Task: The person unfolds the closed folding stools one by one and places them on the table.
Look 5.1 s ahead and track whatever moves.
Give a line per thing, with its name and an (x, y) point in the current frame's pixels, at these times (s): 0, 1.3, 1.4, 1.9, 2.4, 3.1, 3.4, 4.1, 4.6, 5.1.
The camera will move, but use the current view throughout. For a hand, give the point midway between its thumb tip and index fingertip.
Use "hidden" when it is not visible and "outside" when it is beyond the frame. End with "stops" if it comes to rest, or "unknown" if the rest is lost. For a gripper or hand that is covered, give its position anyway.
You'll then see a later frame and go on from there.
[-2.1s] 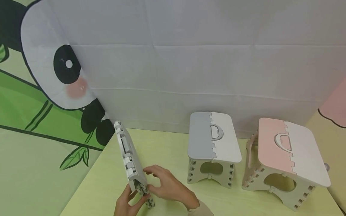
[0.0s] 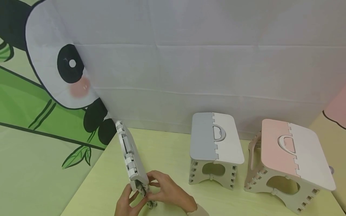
left hand: (140, 188) (138, 190) (138, 190) (136, 190) (134, 191) (130, 192) (129, 192) (127, 194) stops
right hand: (140, 186) (145, 182) (145, 182) (146, 181) (147, 180) (149, 177) (149, 177) stops

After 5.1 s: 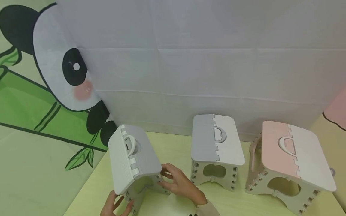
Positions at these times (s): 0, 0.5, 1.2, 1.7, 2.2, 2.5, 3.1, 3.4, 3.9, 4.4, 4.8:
left hand: (127, 195) (125, 195) (125, 195) (124, 193) (115, 189) (113, 188) (114, 183) (117, 182) (125, 181) (123, 182) (122, 184)
right hand: (153, 176) (153, 175) (154, 175) (154, 175) (155, 167) (155, 163) (153, 163) (150, 165) (145, 170) (143, 172) (143, 172)

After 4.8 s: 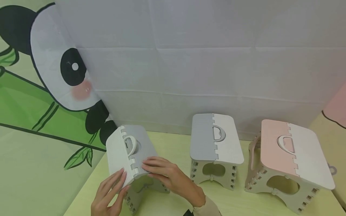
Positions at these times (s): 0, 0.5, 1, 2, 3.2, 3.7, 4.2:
left hand: (122, 184) (123, 183) (123, 182) (126, 179) (139, 175) (153, 174) (165, 178)
right hand: (143, 172) (144, 171) (144, 170) (142, 170) (156, 171) (168, 175) (177, 178)

